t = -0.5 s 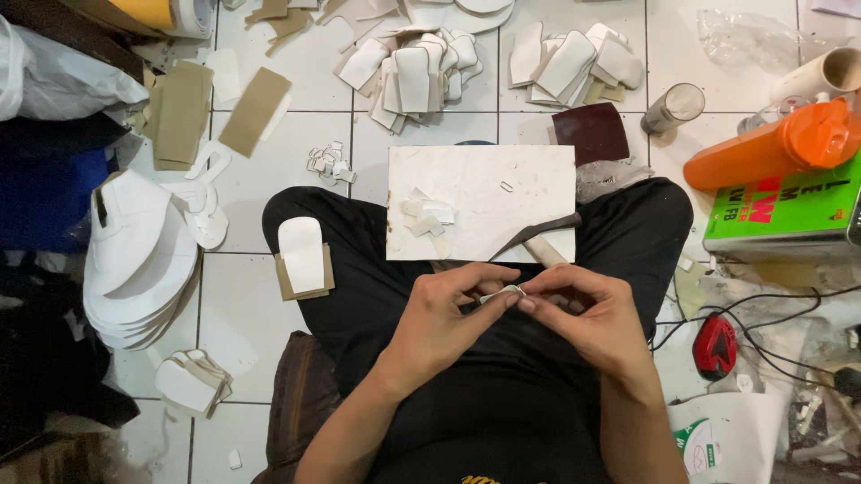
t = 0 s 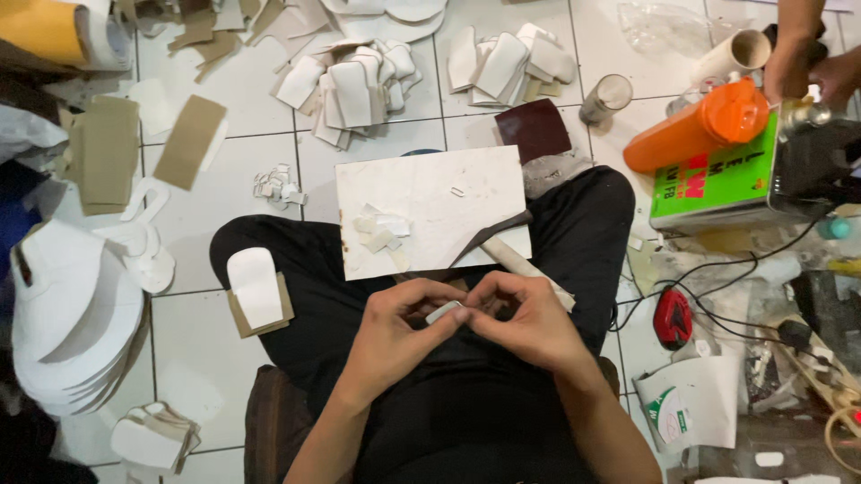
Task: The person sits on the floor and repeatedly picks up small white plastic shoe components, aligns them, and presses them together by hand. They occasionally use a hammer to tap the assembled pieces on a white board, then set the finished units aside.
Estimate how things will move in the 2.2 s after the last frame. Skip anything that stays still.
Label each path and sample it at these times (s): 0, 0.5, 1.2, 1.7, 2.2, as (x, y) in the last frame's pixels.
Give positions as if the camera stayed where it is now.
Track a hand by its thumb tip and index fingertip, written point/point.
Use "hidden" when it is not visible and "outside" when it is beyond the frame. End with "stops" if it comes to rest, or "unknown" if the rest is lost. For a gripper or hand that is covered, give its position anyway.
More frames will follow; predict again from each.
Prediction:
small white shoe component: (444, 312) (441, 306) (449, 291) stops
left hand: (468, 315)/(466, 294) (449, 297)/(461, 284) (449, 295)/(456, 280) (452, 290)/(449, 277) (445, 287)/(445, 289)
right hand: (466, 319)/(468, 308) (454, 309)/(458, 302) (457, 293)/(460, 290) (452, 291)/(452, 278) (447, 291)/(452, 279)

